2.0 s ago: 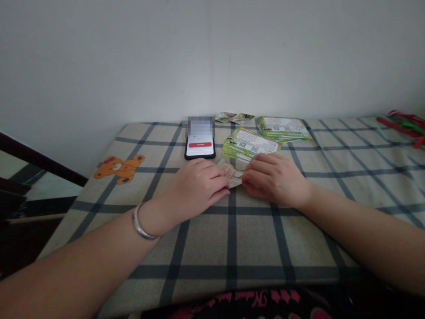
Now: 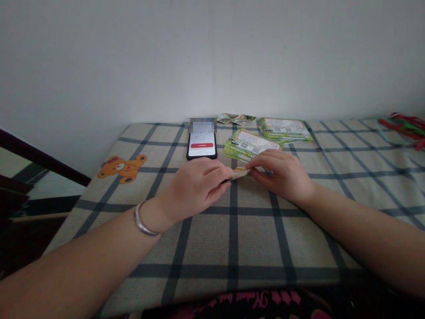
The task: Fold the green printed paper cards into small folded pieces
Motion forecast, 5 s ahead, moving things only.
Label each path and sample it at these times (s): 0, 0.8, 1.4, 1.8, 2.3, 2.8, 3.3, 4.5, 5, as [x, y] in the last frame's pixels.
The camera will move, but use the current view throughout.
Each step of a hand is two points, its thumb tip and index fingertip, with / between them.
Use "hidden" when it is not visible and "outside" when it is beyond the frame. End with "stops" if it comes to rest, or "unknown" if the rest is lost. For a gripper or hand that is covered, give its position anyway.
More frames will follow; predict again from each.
left hand: [225, 181]/[230, 178] [221, 173]/[223, 158] [229, 187]/[234, 185] [228, 188]/[233, 185] [228, 187]/[233, 184] [228, 193]/[240, 193] [225, 193]/[239, 196] [227, 196]/[243, 194] [227, 195]/[240, 191]
right hand: [251, 170]/[247, 170] [248, 171]/[246, 162] [247, 172]/[243, 168] [256, 181]/[243, 173] [253, 185]/[246, 185] [254, 186]/[248, 188] [244, 179]/[243, 181] [244, 184]/[243, 181] [243, 184]/[243, 179]

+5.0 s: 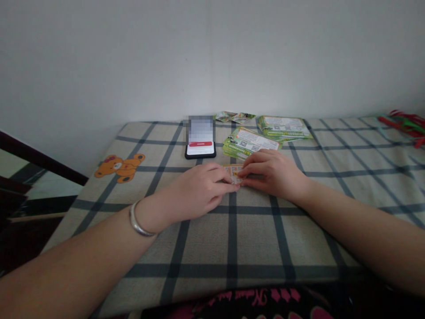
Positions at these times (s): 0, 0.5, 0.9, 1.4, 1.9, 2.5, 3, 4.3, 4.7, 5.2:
left hand: [225, 193]/[239, 190] [224, 192]/[238, 189] [224, 192]/[238, 188] [225, 194]/[235, 191] [224, 196]/[234, 192] [223, 198]/[237, 192] [220, 197]/[239, 191] [222, 196]/[235, 192] [219, 194]/[233, 194] [214, 185]/[218, 182]
right hand: [242, 182]/[242, 177] [242, 182]/[241, 178] [245, 182]/[241, 182] [247, 189]/[241, 190] [246, 190]/[241, 190] [252, 182]/[246, 181] [257, 178]/[254, 179] [251, 184]/[249, 185] [258, 176]/[259, 178] [259, 177]/[258, 179]

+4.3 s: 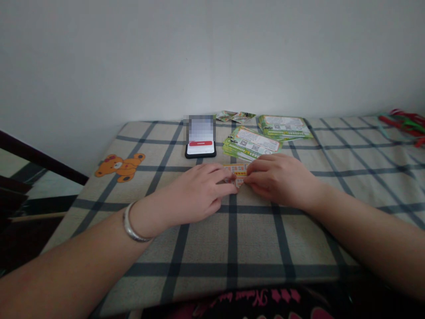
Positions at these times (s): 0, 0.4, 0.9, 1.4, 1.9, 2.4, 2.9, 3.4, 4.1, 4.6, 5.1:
folded printed paper card: [234, 175] [235, 174] [235, 174] [234, 174] [235, 173] [234, 172] [234, 178] [235, 182] [234, 183] [233, 183] [230, 185]
left hand: [222, 196]/[235, 192] [220, 194]/[234, 193] [214, 184]/[219, 181] [214, 181]/[213, 178] [226, 194]/[239, 184] [223, 193]/[231, 184] [218, 181]/[225, 178] [220, 184]/[231, 184] [220, 179]/[227, 180] [220, 180]/[226, 178] [225, 184]/[231, 181]
right hand: [252, 183]/[250, 184] [258, 175]/[259, 178] [259, 176]/[258, 179] [249, 177]/[250, 171] [249, 174]/[248, 170] [251, 175]/[247, 171] [252, 179]/[246, 181] [249, 180]/[239, 171] [246, 185]/[234, 178] [244, 185]/[236, 177] [240, 191]/[241, 188]

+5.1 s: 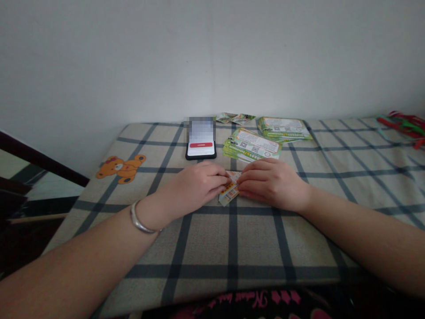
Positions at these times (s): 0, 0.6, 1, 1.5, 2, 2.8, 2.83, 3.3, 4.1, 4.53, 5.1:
left hand: [226, 186]/[231, 183] [227, 185]/[230, 184] [228, 196]/[230, 185] [230, 190]/[227, 189] [230, 189]/[222, 187] [228, 184]/[220, 187] [228, 184]/[220, 187] [226, 186]/[218, 187] [225, 188]/[229, 187] [226, 190]/[236, 188] [226, 190]/[234, 188]
right hand: [240, 192]/[241, 190] [238, 191]/[242, 191] [238, 193]/[241, 193] [244, 194]/[238, 188] [242, 186]/[243, 189] [237, 181]/[240, 182] [237, 181]/[240, 182] [236, 182]/[240, 183] [238, 182]/[242, 181] [241, 182]/[240, 184] [244, 183]/[240, 184]

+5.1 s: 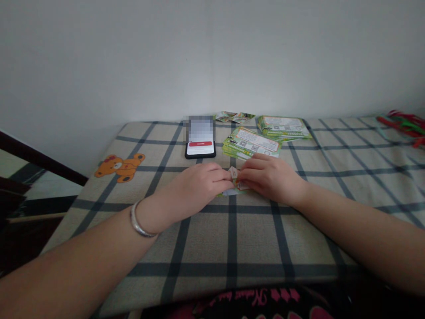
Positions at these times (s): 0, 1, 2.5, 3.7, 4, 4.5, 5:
left hand: [226, 188]/[233, 186] [217, 186]/[223, 190] [208, 187]/[208, 193] [221, 188]/[230, 181] [222, 185]/[232, 165] [224, 182]/[235, 163] [225, 179]/[231, 178]
right hand: [243, 181]/[240, 182] [251, 186]/[240, 191] [274, 178]/[257, 189] [253, 176]/[255, 177] [253, 179]/[253, 180] [251, 179]/[249, 178] [254, 176]/[252, 178]

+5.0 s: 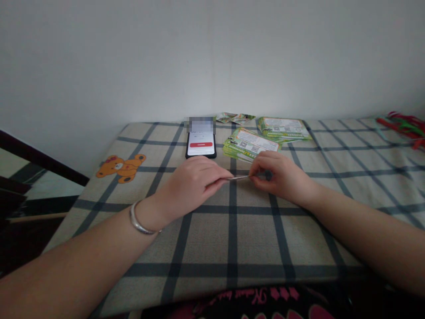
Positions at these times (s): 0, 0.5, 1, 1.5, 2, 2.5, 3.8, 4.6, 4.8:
folded printed paper card: [232, 179] [234, 187] [235, 185] [233, 180] [237, 186] [240, 189] [232, 181] stops
left hand: [225, 180]/[231, 179] [226, 189]/[233, 189] [230, 200]/[231, 190] [224, 193]/[232, 188] [222, 191]/[235, 200] [224, 192]/[233, 198] [226, 198]/[223, 187] [228, 186]/[221, 188] [228, 185]/[222, 185]
right hand: [254, 177]/[253, 180] [253, 185]/[250, 186] [250, 185]/[250, 185] [252, 179]/[242, 175] [254, 181]/[238, 171] [253, 175]/[239, 175] [251, 187]/[253, 189] [244, 183]/[244, 185] [243, 181]/[243, 182]

